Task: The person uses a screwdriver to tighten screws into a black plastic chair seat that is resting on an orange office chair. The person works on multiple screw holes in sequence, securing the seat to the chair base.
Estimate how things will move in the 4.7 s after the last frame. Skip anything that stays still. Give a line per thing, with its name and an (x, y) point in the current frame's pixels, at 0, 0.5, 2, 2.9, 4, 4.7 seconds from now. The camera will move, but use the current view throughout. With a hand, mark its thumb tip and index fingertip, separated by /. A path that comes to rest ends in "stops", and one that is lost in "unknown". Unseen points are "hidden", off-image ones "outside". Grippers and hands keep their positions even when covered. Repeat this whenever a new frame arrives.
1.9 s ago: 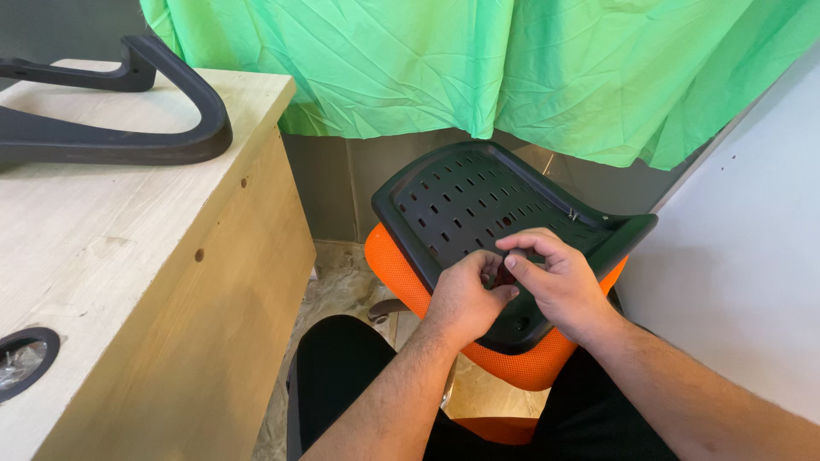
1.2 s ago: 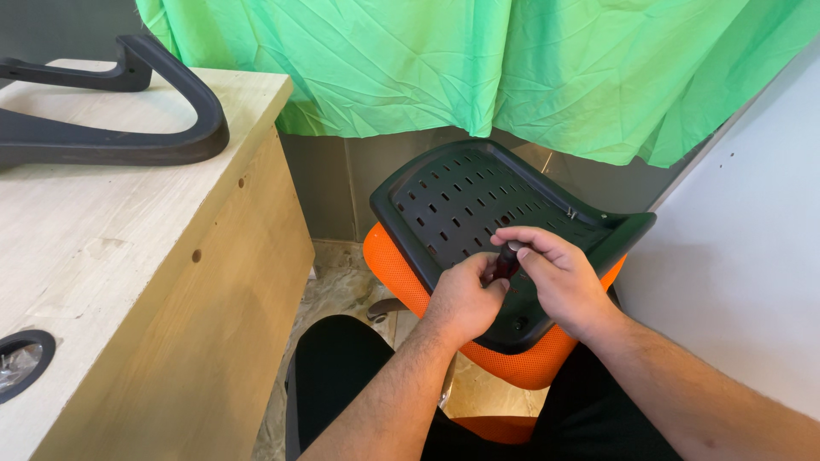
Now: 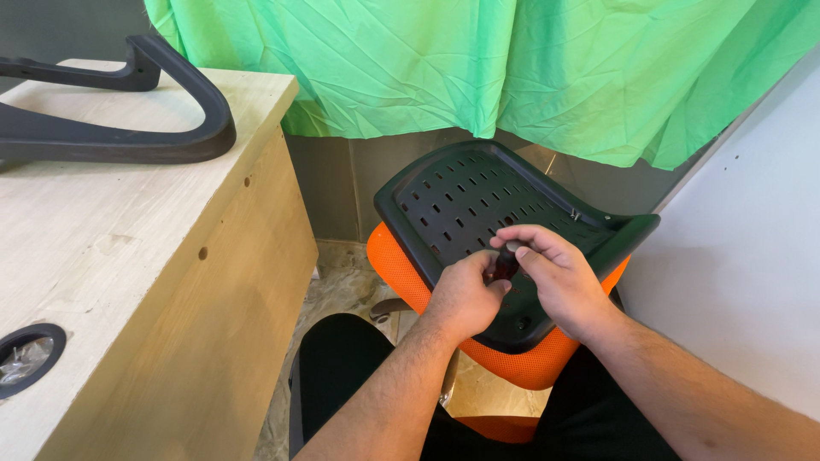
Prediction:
left hand: (512, 286)/(503, 268) (513, 290)/(505, 266) (482, 315)/(481, 312) (481, 317)/(482, 310) (482, 314)/(482, 311) (480, 314)/(489, 309)

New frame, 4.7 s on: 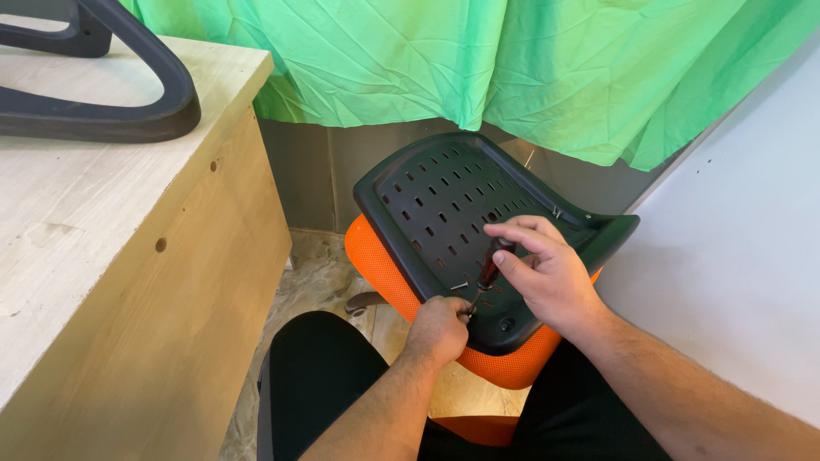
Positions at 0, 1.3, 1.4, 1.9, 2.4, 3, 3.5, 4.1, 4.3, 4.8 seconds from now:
red and black screwdriver: (489, 270) (491, 278) (489, 276) (494, 272) (536, 275) (522, 270) (508, 269) stops
black slotted plastic chair seat: (478, 227) (478, 227) (478, 227) (478, 227) (493, 235) (487, 231) stops
left hand: (465, 317)/(475, 312) (500, 302)/(484, 278) (498, 302)/(488, 273) (501, 291)/(491, 268) (543, 295)/(528, 281) (528, 295)/(514, 272) (512, 290)/(512, 265) (515, 288)/(510, 266) (513, 294)/(503, 268) (513, 290)/(502, 271)
right hand: (500, 256)/(487, 232) (498, 267)/(483, 249) (502, 266)/(490, 241) (501, 269)/(484, 247) (557, 266)/(541, 240) (536, 262)/(518, 245) (514, 265)/(499, 243) (522, 258)/(499, 240) (517, 259)/(506, 235) (515, 257)/(501, 241)

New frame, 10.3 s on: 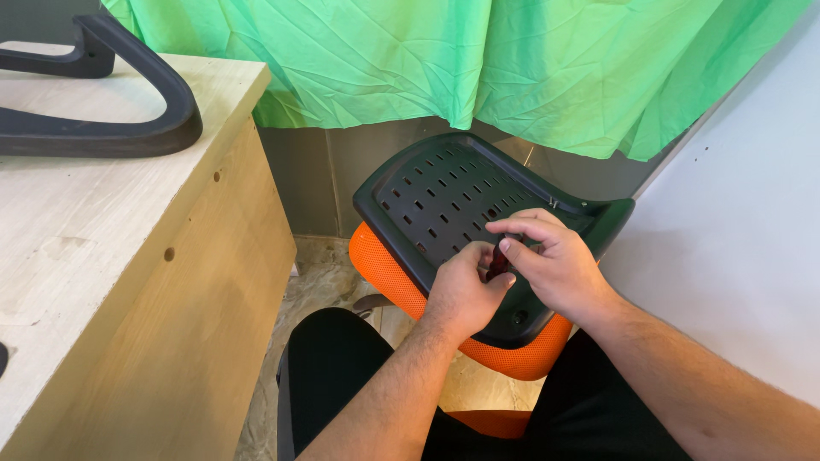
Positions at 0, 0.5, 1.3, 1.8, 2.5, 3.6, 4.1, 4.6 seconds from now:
left hand: (513, 279)/(498, 262) (472, 310)/(479, 300) (476, 310)/(483, 305) (482, 313)/(473, 310) (481, 308)/(483, 304) (484, 308)/(483, 306) (479, 309)/(485, 301) (484, 312)/(477, 309)
right hand: (508, 243)/(491, 230) (505, 240)/(483, 218) (499, 247)/(487, 222) (509, 239)/(493, 212) (510, 239)/(490, 216) (506, 242)/(491, 217) (498, 242)/(487, 217) (506, 234)/(485, 213)

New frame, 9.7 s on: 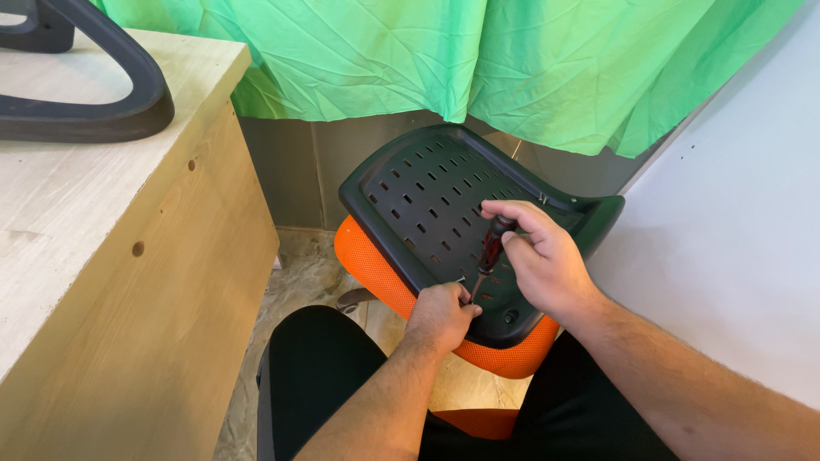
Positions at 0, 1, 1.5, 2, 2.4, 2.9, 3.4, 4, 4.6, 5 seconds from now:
red and black screwdriver: (489, 255) (488, 251) (487, 251) (490, 250) (501, 233) (518, 259) (524, 259) (531, 256) (525, 258) (537, 264)
silver screw: (470, 302) (470, 298) (470, 298) (472, 300) hidden hidden hidden (439, 280) stops
left hand: (477, 313)/(466, 309) (481, 306)/(476, 303) (473, 306)/(472, 301) (483, 311)/(467, 311) (462, 287)/(454, 290) (494, 303)/(486, 298) (491, 299)/(485, 298) (511, 294)/(504, 301) (502, 320)/(500, 305) (487, 316)/(482, 305)
right hand: (504, 234)/(483, 208) (498, 239)/(487, 201) (499, 234)/(481, 204) (499, 237)/(483, 203) (509, 236)/(520, 194) (526, 261)/(533, 234) (529, 262)/(533, 237) (536, 261)/(539, 237) (525, 262)/(529, 240) (545, 252)/(551, 238)

